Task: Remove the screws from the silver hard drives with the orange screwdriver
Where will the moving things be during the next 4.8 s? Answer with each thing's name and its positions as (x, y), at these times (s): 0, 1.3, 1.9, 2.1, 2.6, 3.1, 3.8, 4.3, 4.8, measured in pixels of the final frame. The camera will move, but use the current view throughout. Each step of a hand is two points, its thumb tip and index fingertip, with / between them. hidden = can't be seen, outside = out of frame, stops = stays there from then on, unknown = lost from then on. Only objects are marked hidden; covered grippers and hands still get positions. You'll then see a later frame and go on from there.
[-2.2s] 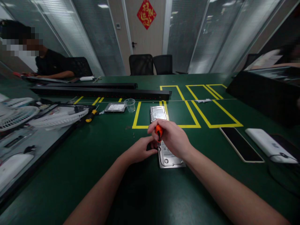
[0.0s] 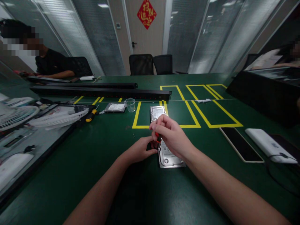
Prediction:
right hand: (152, 126)/(158, 127) (154, 123)/(156, 128) (157, 122)/(155, 131) (157, 124)/(153, 131) (156, 123)/(153, 132) (153, 124)/(157, 127) (156, 124)/(151, 130) (148, 128)/(155, 130) (157, 120)/(159, 133)

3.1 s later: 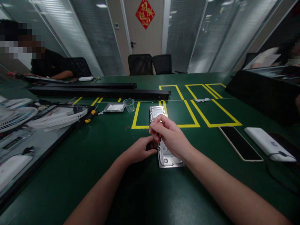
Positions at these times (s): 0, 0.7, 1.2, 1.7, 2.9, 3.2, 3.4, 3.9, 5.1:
orange and black screwdriver: (159, 136) (158, 132) (157, 132) (162, 134) (199, 132) (198, 132) (198, 132) (195, 132) (191, 141)
left hand: (157, 152)/(157, 147) (157, 151)/(157, 147) (157, 151)/(157, 147) (157, 152)/(159, 146) (135, 136)/(136, 139) (160, 142)/(162, 143) (175, 145)/(177, 148) (177, 146)/(179, 148) (159, 134)/(160, 135)
right hand: (152, 124)/(156, 127) (155, 124)/(151, 130) (147, 128)/(154, 131) (156, 120)/(158, 133) (190, 128)/(194, 135) (189, 128)/(195, 136) (189, 128)/(196, 136) (188, 128)/(194, 136) (185, 143)/(183, 145)

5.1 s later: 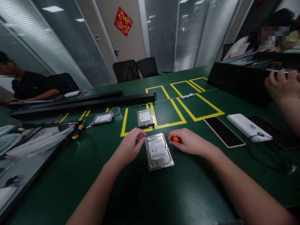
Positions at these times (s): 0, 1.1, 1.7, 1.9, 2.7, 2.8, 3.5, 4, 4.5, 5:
orange and black screwdriver: (176, 139) (175, 144) (174, 144) (174, 144) (181, 129) (182, 127) (174, 134) (173, 133) (172, 134) (170, 134)
left hand: (145, 138)/(146, 139) (133, 141)/(132, 142) (133, 142)/(133, 143) (134, 142)/(133, 143) (137, 150)/(139, 142) (138, 153)/(142, 142) (144, 160)/(150, 143) stops
right hand: (172, 142)/(170, 144) (171, 147)/(168, 151) (171, 147)/(167, 150) (170, 147)/(166, 149) (175, 131)/(172, 130) (181, 125)/(177, 125) (181, 125)/(176, 130) (181, 126)/(175, 130) (179, 125)/(172, 129) (176, 127)/(170, 127)

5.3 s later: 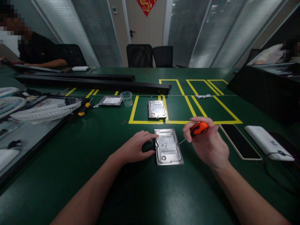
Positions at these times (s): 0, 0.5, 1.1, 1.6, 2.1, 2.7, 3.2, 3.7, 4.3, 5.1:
right hand: (211, 125)/(195, 122) (209, 124)/(196, 123) (212, 123)/(194, 124) (212, 123)/(196, 124) (206, 126)/(197, 125) (212, 124)/(195, 123) (204, 126)/(196, 124) (199, 129)/(197, 124) (199, 129)/(196, 124) (209, 124)/(194, 126)

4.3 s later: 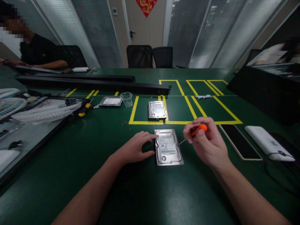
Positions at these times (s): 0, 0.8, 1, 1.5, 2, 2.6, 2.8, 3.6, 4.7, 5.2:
right hand: (199, 130)/(196, 125) (209, 124)/(193, 127) (199, 130)/(198, 128) (202, 128)/(198, 128) (203, 127)/(196, 128) (205, 126)/(195, 130) (203, 127)/(198, 125) (209, 124)/(195, 126) (207, 125)/(196, 128) (210, 124)/(195, 127)

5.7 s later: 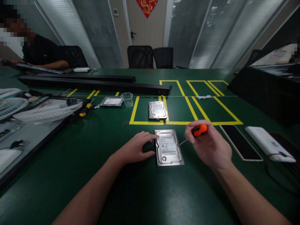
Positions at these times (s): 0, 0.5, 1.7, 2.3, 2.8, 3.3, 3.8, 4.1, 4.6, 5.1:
orange and black screwdriver: (196, 133) (197, 133) (197, 133) (201, 131) (201, 130) (199, 137) (176, 161) stops
left hand: (153, 153)/(160, 138) (153, 153)/(160, 138) (153, 153)/(160, 138) (132, 129)/(131, 127) (131, 129)/(130, 131) (145, 139)/(146, 141) (155, 161)/(157, 164) stops
right hand: (210, 125)/(194, 127) (214, 124)/(194, 127) (213, 125)/(194, 130) (218, 123)/(201, 128) (211, 125)/(196, 128) (192, 142)/(189, 140) (173, 164)/(163, 156) (172, 162)/(164, 153) stops

